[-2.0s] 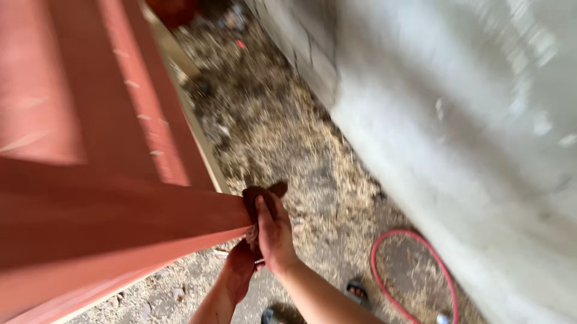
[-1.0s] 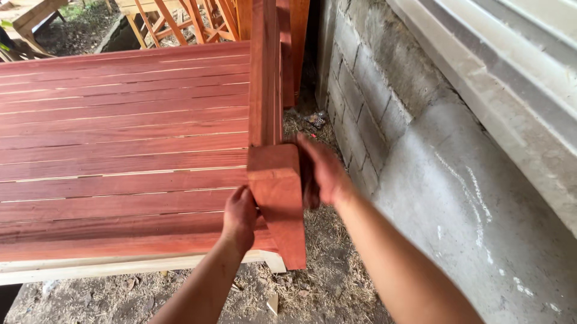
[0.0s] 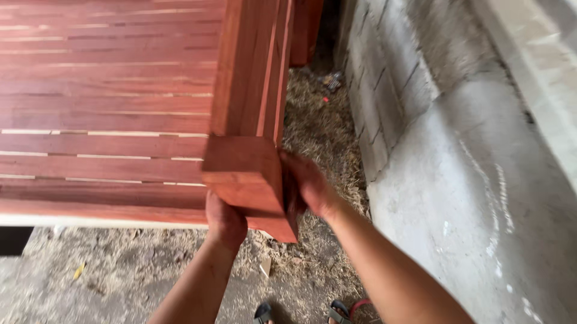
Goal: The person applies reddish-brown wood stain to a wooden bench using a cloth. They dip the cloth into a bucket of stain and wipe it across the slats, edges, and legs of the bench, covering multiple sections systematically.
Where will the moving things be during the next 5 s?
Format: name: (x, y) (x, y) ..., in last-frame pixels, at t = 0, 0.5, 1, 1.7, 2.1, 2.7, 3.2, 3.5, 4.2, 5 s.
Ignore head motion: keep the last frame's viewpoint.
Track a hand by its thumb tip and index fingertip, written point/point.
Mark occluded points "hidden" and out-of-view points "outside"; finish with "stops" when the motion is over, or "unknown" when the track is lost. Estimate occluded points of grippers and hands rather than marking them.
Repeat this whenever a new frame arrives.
dark brown stain-soaked cloth: (290, 187) (256, 162) (280, 212) (282, 219) (269, 211) (286, 230) (278, 230) (284, 235) (268, 232) (284, 228)
left hand: (222, 181)/(233, 170) (213, 210)/(220, 211) (227, 239)/(231, 241) (237, 247)/(234, 244) (250, 256)/(248, 249) (250, 270)/(251, 264) (248, 289)/(251, 283) (244, 297)/(247, 294) (247, 294)/(251, 295) (244, 296)/(249, 300)
right hand: (287, 156)/(270, 161) (266, 148)/(244, 144) (286, 195)/(273, 200) (283, 211)/(274, 209) (276, 211)/(263, 210) (279, 220)/(271, 222) (276, 224)/(267, 226) (279, 228)/(273, 233) (266, 233)/(259, 235) (276, 231)/(269, 233)

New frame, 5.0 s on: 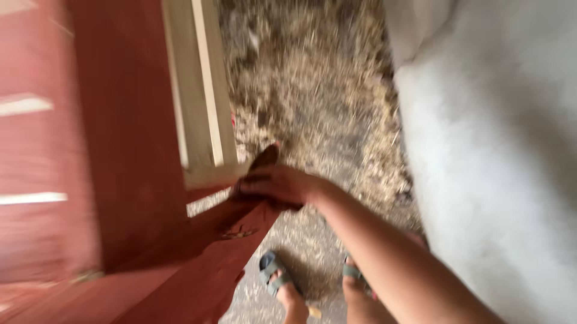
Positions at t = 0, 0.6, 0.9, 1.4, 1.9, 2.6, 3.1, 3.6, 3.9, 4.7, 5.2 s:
dark brown stain-soaked cloth: (260, 176) (114, 254) hidden hidden hidden hidden hidden hidden hidden hidden hidden
left hand: (232, 254)/(242, 255) (136, 215)/(152, 213) outside unknown
right hand: (244, 187)/(239, 185) (77, 195)/(57, 200) unknown

